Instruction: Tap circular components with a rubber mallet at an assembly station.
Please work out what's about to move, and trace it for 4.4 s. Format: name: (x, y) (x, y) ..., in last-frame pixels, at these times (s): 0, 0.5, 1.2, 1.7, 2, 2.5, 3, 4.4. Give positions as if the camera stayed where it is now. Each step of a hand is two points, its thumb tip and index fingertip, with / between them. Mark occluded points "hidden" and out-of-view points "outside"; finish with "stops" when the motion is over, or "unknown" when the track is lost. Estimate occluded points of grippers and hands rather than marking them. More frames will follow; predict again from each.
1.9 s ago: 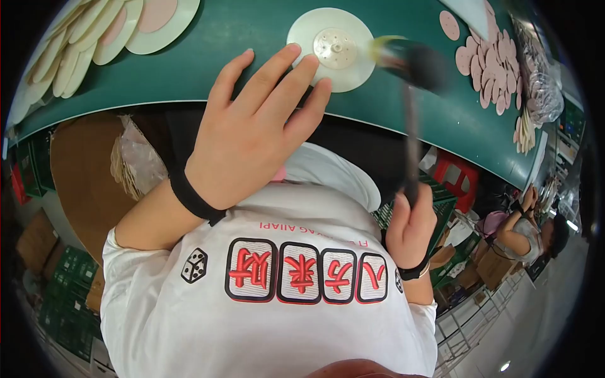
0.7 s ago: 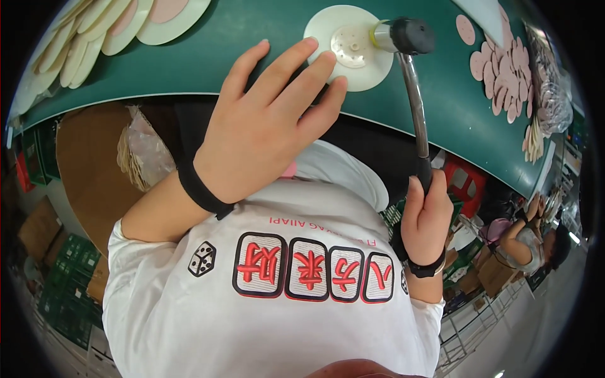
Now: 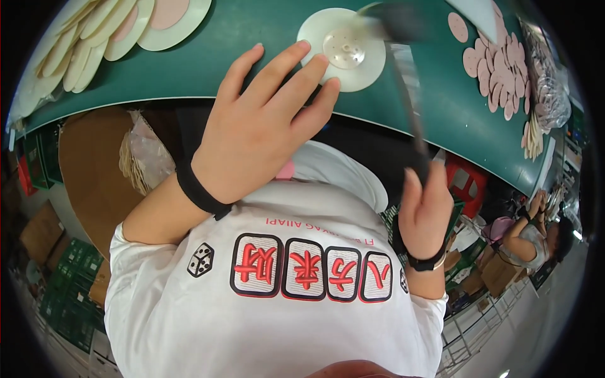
rubber mallet with black and yellow head: (408, 90) (460, 92) (440, 87) (415, 83) (420, 77) (418, 78) (415, 77) (423, 80)
cream disc with pink center: (341, 49) (334, 69) (343, 59) (316, 20) (323, 18) (334, 26) hidden hidden
cream disc with pink center: (172, 13) (172, 13) (172, 13) (172, 13) (172, 13) (172, 13) (172, 13) (343, 40)
left hand: (299, 122)/(328, 88) (300, 118)/(331, 93) (329, 95)/(364, 57) outside outside outside unknown
right hand: (410, 173)/(419, 170) (436, 167)/(428, 169) (423, 159)/(417, 159) (433, 153)/(447, 148) (439, 145)/(455, 141) (440, 143)/(456, 137) (436, 143)/(451, 138) (442, 149)/(453, 141)

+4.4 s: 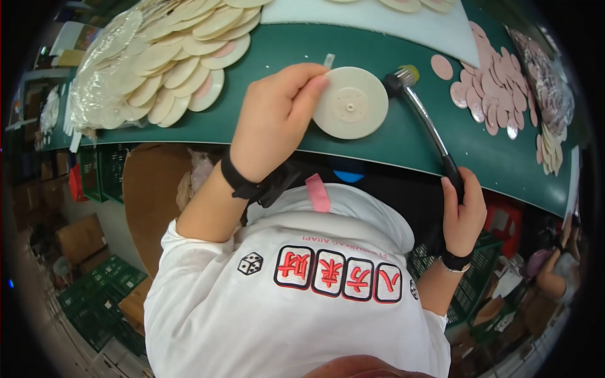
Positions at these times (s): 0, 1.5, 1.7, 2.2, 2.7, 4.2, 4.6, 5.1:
rubber mallet with black and yellow head: (427, 123) (427, 119) (414, 126) (403, 127) (405, 129) (434, 139) (434, 135) (415, 141)
cream disc with pink center: (350, 103) (375, 96) (372, 98) (373, 97) (374, 97) (367, 92) (364, 99) (365, 104)
left hand: (322, 90)/(322, 78) (357, 163)/(374, 115) (355, 165)/(374, 117) (355, 158)/(369, 115) (350, 159)/(374, 115) (331, 144)/(374, 113) (346, 142)/(372, 116) (344, 158)/(361, 131)
right hand: (450, 180)/(460, 171) (426, 191)/(433, 183) (422, 190)/(430, 184) (417, 195)/(426, 188) (419, 193)/(428, 187) (427, 206)/(434, 203) (430, 206)/(438, 204) (424, 206)/(433, 203)

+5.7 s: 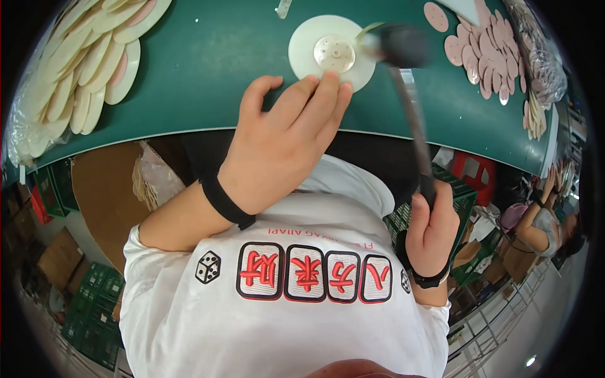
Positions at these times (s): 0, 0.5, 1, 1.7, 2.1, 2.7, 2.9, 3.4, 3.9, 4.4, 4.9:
rubber mallet with black and yellow head: (412, 113) (412, 119) (446, 117) (413, 87) (404, 82) (403, 80) (403, 78) (415, 78) (394, 76) (476, 58) (474, 58)
cream disc with pink center: (332, 54) (330, 49) (328, 54) (299, 37) (304, 48) (308, 49) (312, 38) outside outside stops
cream disc with pink center: (122, 71) (122, 71) (122, 71) (122, 71) (122, 71) (122, 71) (122, 71) (122, 71) (122, 71) (122, 71) (140, 59)
left hand: (311, 119)/(335, 86) (317, 120)/(336, 85) (314, 123)/(337, 88) (268, 54)/(267, 9) (269, 51)/(278, 19) (281, 58)/(282, 23) (288, 59)/(283, 12) unknown
right hand: (409, 187)/(419, 180) (408, 195)/(417, 188) (424, 195)/(431, 190) (418, 158)/(418, 158) (411, 150)/(410, 148) (411, 150)/(410, 148) (411, 150)/(410, 147) (418, 148)/(419, 144) (404, 146)/(408, 138) (451, 129)/(442, 123) (453, 121)/(442, 117)

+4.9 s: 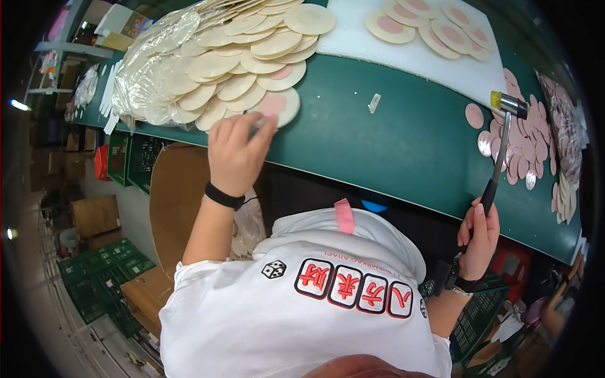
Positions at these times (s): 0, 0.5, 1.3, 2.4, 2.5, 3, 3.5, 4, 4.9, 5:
rubber mallet with black and yellow head: (502, 149) (496, 153) (445, 176) (477, 168) (444, 168) (450, 170) (433, 174) (432, 174) (446, 187) (455, 187)
cream disc with pink center: (275, 106) (402, 145) (406, 140) (408, 142) (408, 142) (409, 142) (407, 142) (407, 141) (405, 151) (405, 153)
left hand: (269, 135)/(272, 118) (378, 146)/(376, 123) (389, 197)/(407, 156) (385, 200)/(406, 158) (383, 200)/(403, 160) (383, 200)/(408, 159) (386, 199)/(400, 162) (381, 198)/(401, 163) (375, 196)/(399, 171) (372, 196)/(398, 171)
right hand: (481, 205)/(473, 202) (477, 211)/(469, 208) (443, 239)/(448, 235) (452, 237)/(457, 233) (448, 234)/(453, 230) (441, 236)/(448, 232) (437, 239)/(445, 234) (439, 235)/(447, 232) (440, 249)/(446, 246) (442, 250)/(448, 247)

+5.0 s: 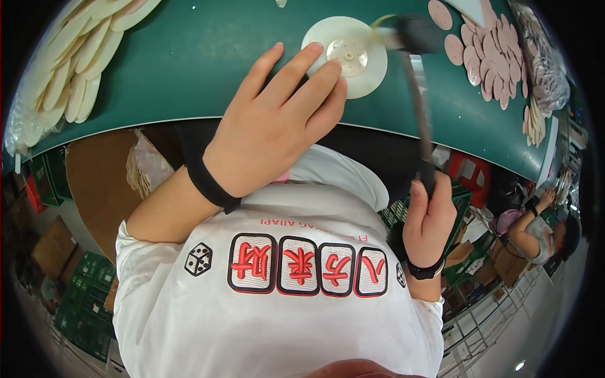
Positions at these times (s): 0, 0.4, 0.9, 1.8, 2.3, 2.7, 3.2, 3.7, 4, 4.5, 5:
rubber mallet with black and yellow head: (419, 99) (405, 102) (439, 100) (412, 99) (421, 110) (470, 100) (481, 85) (462, 66) (469, 70) (515, 104) (539, 312)
cream disc with pink center: (345, 58) (342, 52) (329, 40) (328, 41) (327, 38) (326, 45) (324, 78) (308, 41) (310, 50) (314, 40) hidden
left hand: (305, 122)/(338, 84) (302, 119)/(343, 83) (308, 112)/(342, 74) (306, 106)/(342, 78) (309, 118)/(331, 87) (322, 114)/(345, 62) (290, 110)/(307, 59) (265, 52)/(287, 11) (277, 52)/(299, 27) (275, 37)/(302, 28) unknown
right hand: (411, 180)/(418, 175) (412, 183)/(418, 179) (415, 180)/(422, 174) (401, 181)/(410, 175) (400, 188)/(409, 182) (428, 181)/(422, 178) (451, 145)/(435, 143) (445, 131)/(430, 133) (446, 133)/(432, 134) (474, 164)/(457, 162) (512, 340)/(485, 334)

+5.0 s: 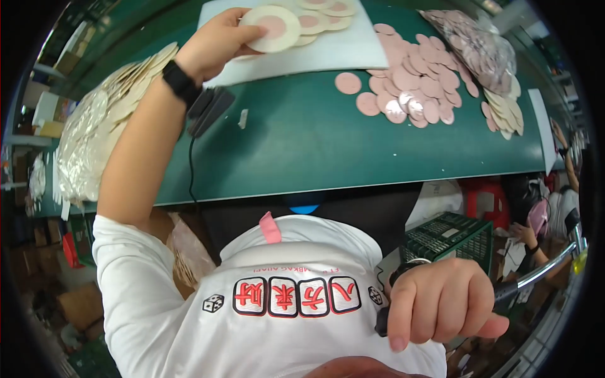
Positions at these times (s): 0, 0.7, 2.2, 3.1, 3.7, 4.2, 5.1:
rubber mallet with black and yellow head: (534, 277) (510, 365) (524, 346) (511, 372) outside (508, 356) (493, 160)
cream disc with pink center: (270, 28) (304, 8) stops
left hand: (264, 30)/(264, 19) (272, 187)/(291, 153) (262, 180)/(264, 166) (264, 188)/(269, 175) (239, 203)/(245, 190) (209, 182)/(208, 161) (170, 142)/(165, 128)
right hand: (503, 327)/(459, 332) outside/(460, 369) (500, 362)/(486, 343) outside/(464, 370) outside (479, 362)/(459, 336) (431, 156)/(423, 165)

